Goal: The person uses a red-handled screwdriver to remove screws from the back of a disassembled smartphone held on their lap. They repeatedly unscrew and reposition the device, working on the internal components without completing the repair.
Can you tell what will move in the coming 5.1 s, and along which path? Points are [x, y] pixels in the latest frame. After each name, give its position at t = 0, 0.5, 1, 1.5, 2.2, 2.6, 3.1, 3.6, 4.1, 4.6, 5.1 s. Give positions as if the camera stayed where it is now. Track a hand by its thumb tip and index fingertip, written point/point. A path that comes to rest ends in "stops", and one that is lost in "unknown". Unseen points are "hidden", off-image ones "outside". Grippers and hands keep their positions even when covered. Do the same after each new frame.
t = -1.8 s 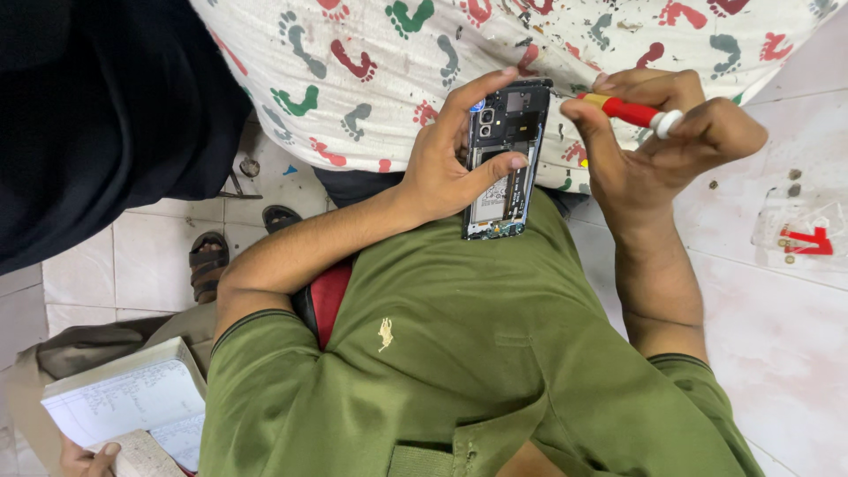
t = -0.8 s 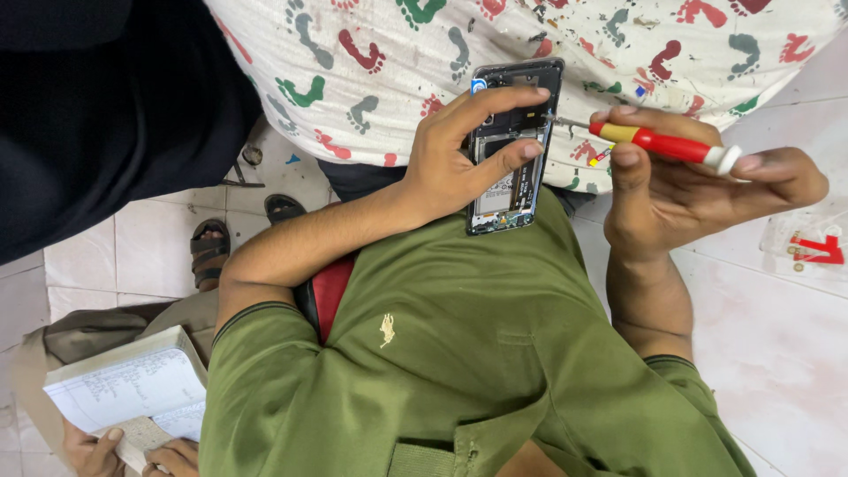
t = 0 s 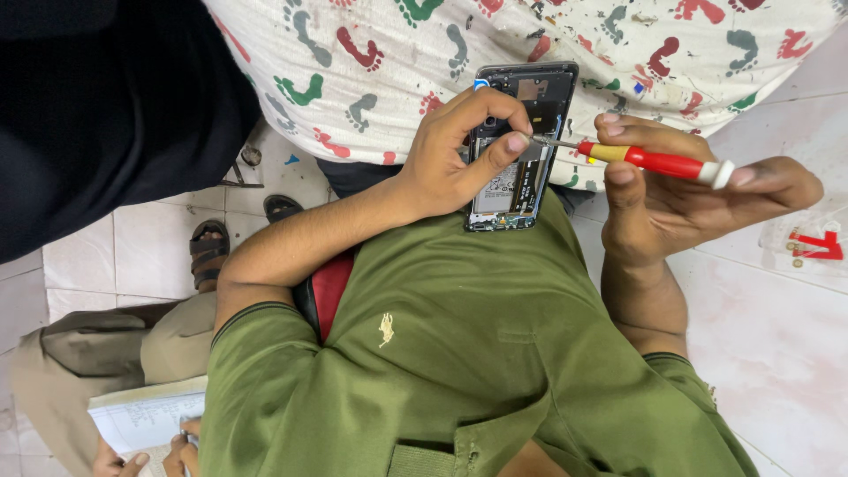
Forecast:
opened black smartphone: [518, 147] [517, 148] [516, 148] [517, 148] [516, 149] [516, 148] [515, 144] [493, 126] [493, 126] [515, 150] [518, 152]
red-handled screwdriver: [639, 158] [642, 160] [634, 165] [632, 160] [671, 138] [661, 135] [679, 124] [606, 164] [602, 152] [705, 111] [705, 98]
left hand: [522, 141]/[518, 127] [522, 142]/[517, 129] [518, 135]/[514, 124] [519, 135]/[513, 122] [527, 146]/[524, 59] [524, 146]/[520, 54] [528, 133]/[523, 54] [500, 111]/[493, 54] [503, 114]/[503, 63] [520, 145]/[509, 67] [521, 153]/[510, 72]
right hand: [610, 153]/[732, 150] [617, 162]/[738, 155] [622, 156]/[714, 176] [621, 155]/[712, 172] [646, 122]/[745, 166] [633, 116]/[739, 154] [647, 121]/[777, 129] [591, 166]/[657, 161] [593, 152]/[654, 146] [711, 112]/[803, 81] [710, 102]/[801, 68]

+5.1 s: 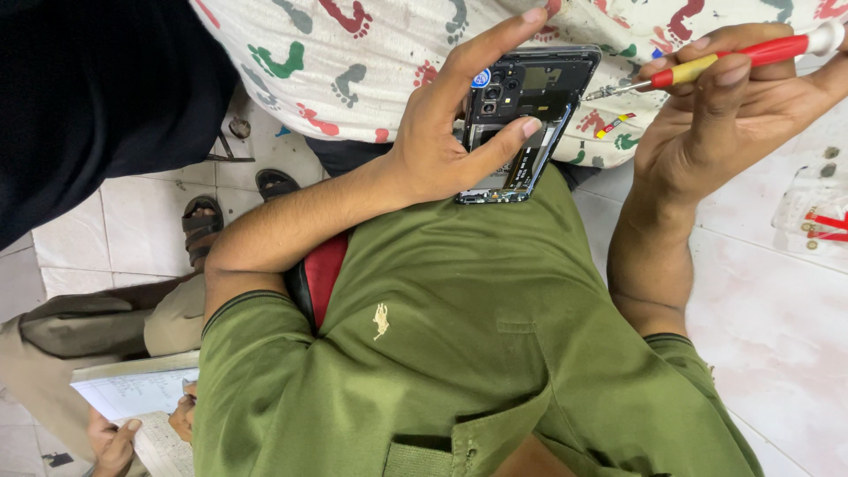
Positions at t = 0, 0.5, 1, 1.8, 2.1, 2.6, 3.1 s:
opened black smartphone: [521, 126] [522, 125] [522, 123] [509, 115] [509, 115] [504, 112] [501, 110]
red-handled screwdriver: [727, 62] [729, 62] [730, 70] [634, 104] [639, 97] [649, 78] [635, 82]
left hand: [524, 126]/[513, 34] [527, 125]/[516, 32] [530, 121]/[521, 21] [516, 105]/[491, 9] [517, 102]/[489, 10] [508, 99]/outside [510, 94]/[480, 4]
right hand: [734, 68]/[837, 27] [732, 63]/outside [727, 71]/outside [592, 95]/[690, 116] [603, 90]/[690, 105] [598, 87]/[710, 96] [609, 85]/[698, 101]

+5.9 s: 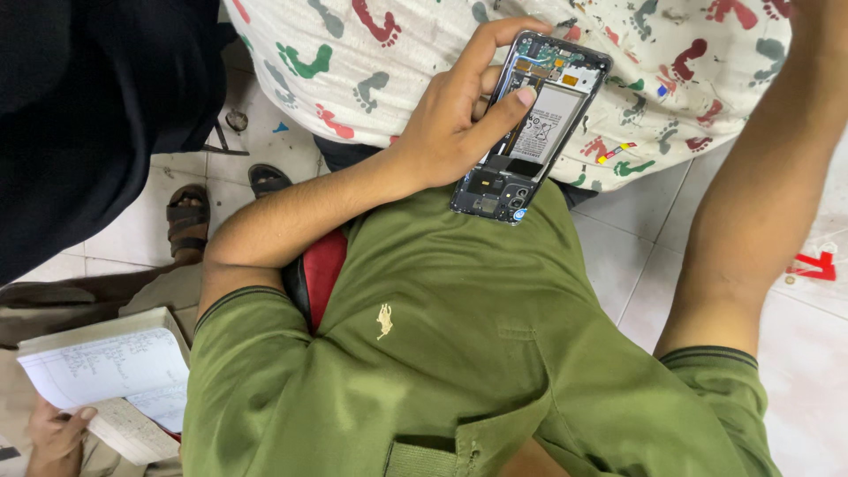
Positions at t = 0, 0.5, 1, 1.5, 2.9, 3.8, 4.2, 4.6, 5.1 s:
opened black smartphone: [530, 127] [528, 138] [532, 144] [537, 163] [527, 150] [536, 148] [537, 148] [533, 145] [529, 147]
red-handled screwdriver: hidden [650, 58] [651, 60] [638, 81] [750, 121] [698, 152] [700, 166] [684, 160] [640, 164]
small black phone cover plate: hidden [559, 79] [565, 94] [566, 128] [563, 97] [572, 95] [574, 94] [570, 91] [562, 89]
left hand: [524, 90]/[532, 32] [520, 102]/[535, 46] [522, 90]/[538, 56] [533, 117]/[558, 101] [524, 101]/[557, 51] [554, 139]/[546, 125] [552, 136]/[541, 125] [554, 138]/[563, 99] [525, 96]/[556, 35]
right hand: [674, 12]/[688, 4] [599, 95]/[616, 84] [597, 110]/[617, 76] [585, 134]/[613, 122] [715, 123]/[806, 101] [658, 149]/[820, 162] [663, 164]/[830, 183] [653, 157]/[826, 161] [589, 160]/[651, 140]

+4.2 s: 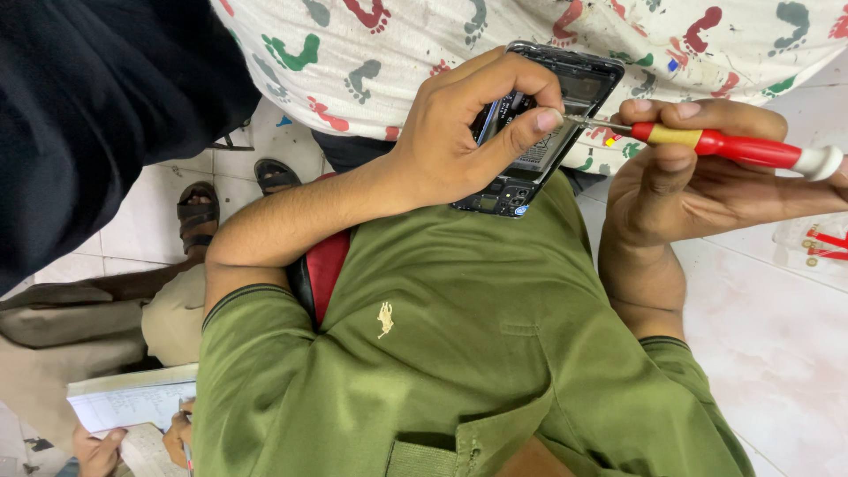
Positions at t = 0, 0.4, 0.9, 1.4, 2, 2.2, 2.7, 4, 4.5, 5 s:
opened black smartphone: [537, 133] [532, 129] [528, 132] [528, 130] [519, 130] [520, 129] [518, 134] [501, 131] stops
red-handled screwdriver: [712, 143] [694, 138] [646, 145] [638, 132] [609, 102] [628, 92] [616, 86] [575, 82] [567, 93] [547, 87]
small black phone cover plate: [574, 73] [569, 69] [561, 67] [563, 66] [544, 63] [549, 61] [541, 64] hidden hidden hidden
left hand: [552, 119]/[541, 107] [554, 120]/[562, 78] [522, 78]/[552, 10] [528, 79]/[553, 27] [520, 65]/[548, 20] [517, 65]/[549, 22] [512, 68]/[544, 26] [505, 52]/[536, 5] [500, 52]/[535, 15] [500, 55]/[526, 12]
right hand: [671, 143]/outside [660, 136]/outside [592, 142]/[658, 118] [579, 127]/[646, 88] [574, 107]/[616, 51] [572, 95]/[636, 64] [561, 95]/[628, 67] [513, 62]/[632, 88] [516, 79]/[606, 108] [517, 96]/[590, 114]

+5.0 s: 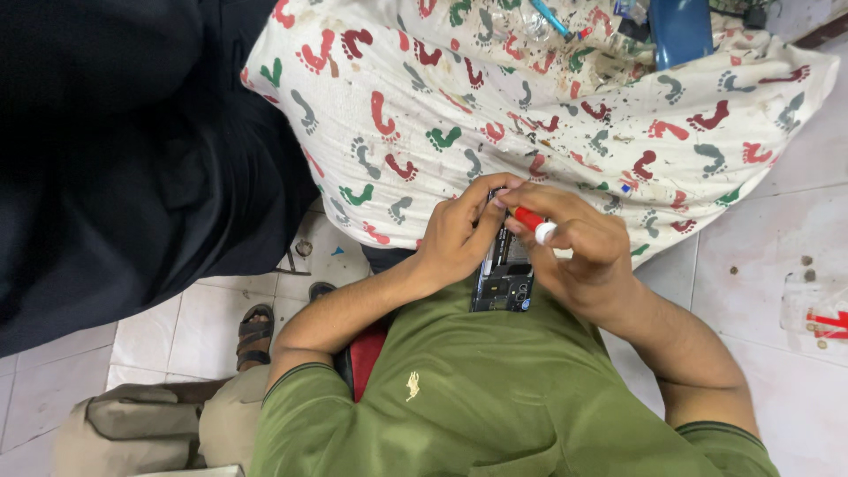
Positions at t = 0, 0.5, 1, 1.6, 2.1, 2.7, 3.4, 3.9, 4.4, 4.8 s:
red-handled screwdriver: [526, 219] [601, 195] [596, 218] [597, 233] [590, 219] [587, 223] [599, 236] [605, 232] [590, 230] [577, 231]
left hand: [499, 200]/[513, 174] [516, 218]/[517, 198] [511, 218]/[507, 210] [507, 217]/[506, 212] [502, 218]/[511, 160] [502, 215]/[514, 161] [519, 221]/[519, 212] [525, 231]/[531, 184] [525, 229]/[531, 178] [516, 213]/[509, 166]
right hand: [509, 225]/[554, 233] [581, 197]/[664, 190] [577, 221]/[661, 218] [579, 238]/[653, 241] [563, 224]/[646, 232] [559, 226]/[636, 239] [577, 238]/[650, 239] [573, 234]/[642, 229] [560, 228]/[645, 243] [556, 240]/[632, 249]

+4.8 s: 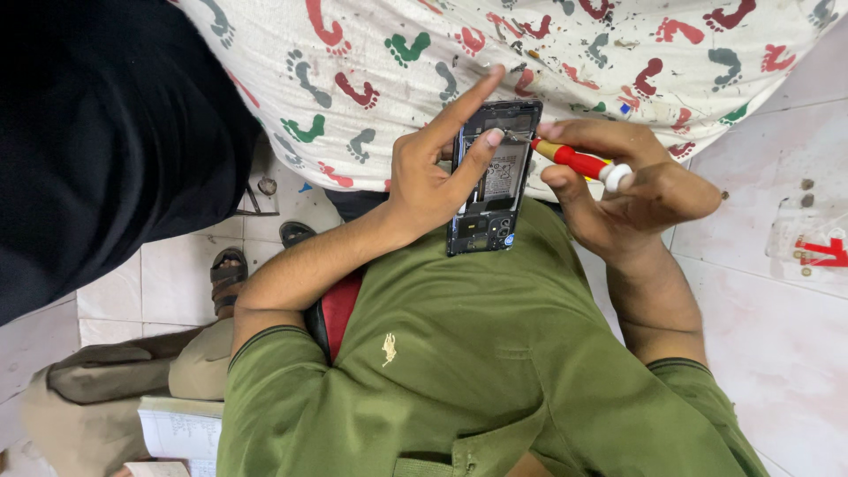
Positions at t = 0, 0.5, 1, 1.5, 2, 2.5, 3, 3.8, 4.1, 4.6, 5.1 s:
red-handled screwdriver: [571, 158] [565, 173] [562, 143] [556, 163] [544, 153] [540, 148] [547, 153] [572, 134] [586, 137] [590, 143] [604, 151]
small black phone cover plate: [504, 118] [499, 114] [496, 117] [494, 119] [488, 110] [493, 111] [493, 106] [501, 106] stops
left hand: [497, 135]/[490, 74] [493, 128]/[462, 56] [487, 130]/[477, 98] [487, 132]/[477, 104] [486, 122]/[476, 97] [485, 121]/[478, 97] [485, 118]/[478, 96] [492, 120]/[505, 97] [504, 149]/[510, 122] [501, 148]/[499, 133] [499, 139]/[503, 126]
right hand: [545, 169]/[637, 179] [514, 164]/[626, 193] [520, 142]/[625, 153] [523, 156]/[599, 169] [515, 162]/[594, 163] [501, 149]/[581, 159] [517, 154]/[586, 161] [534, 132]/[626, 126] [567, 153]/[654, 147] [565, 147]/[658, 148] [586, 158]/[680, 164]

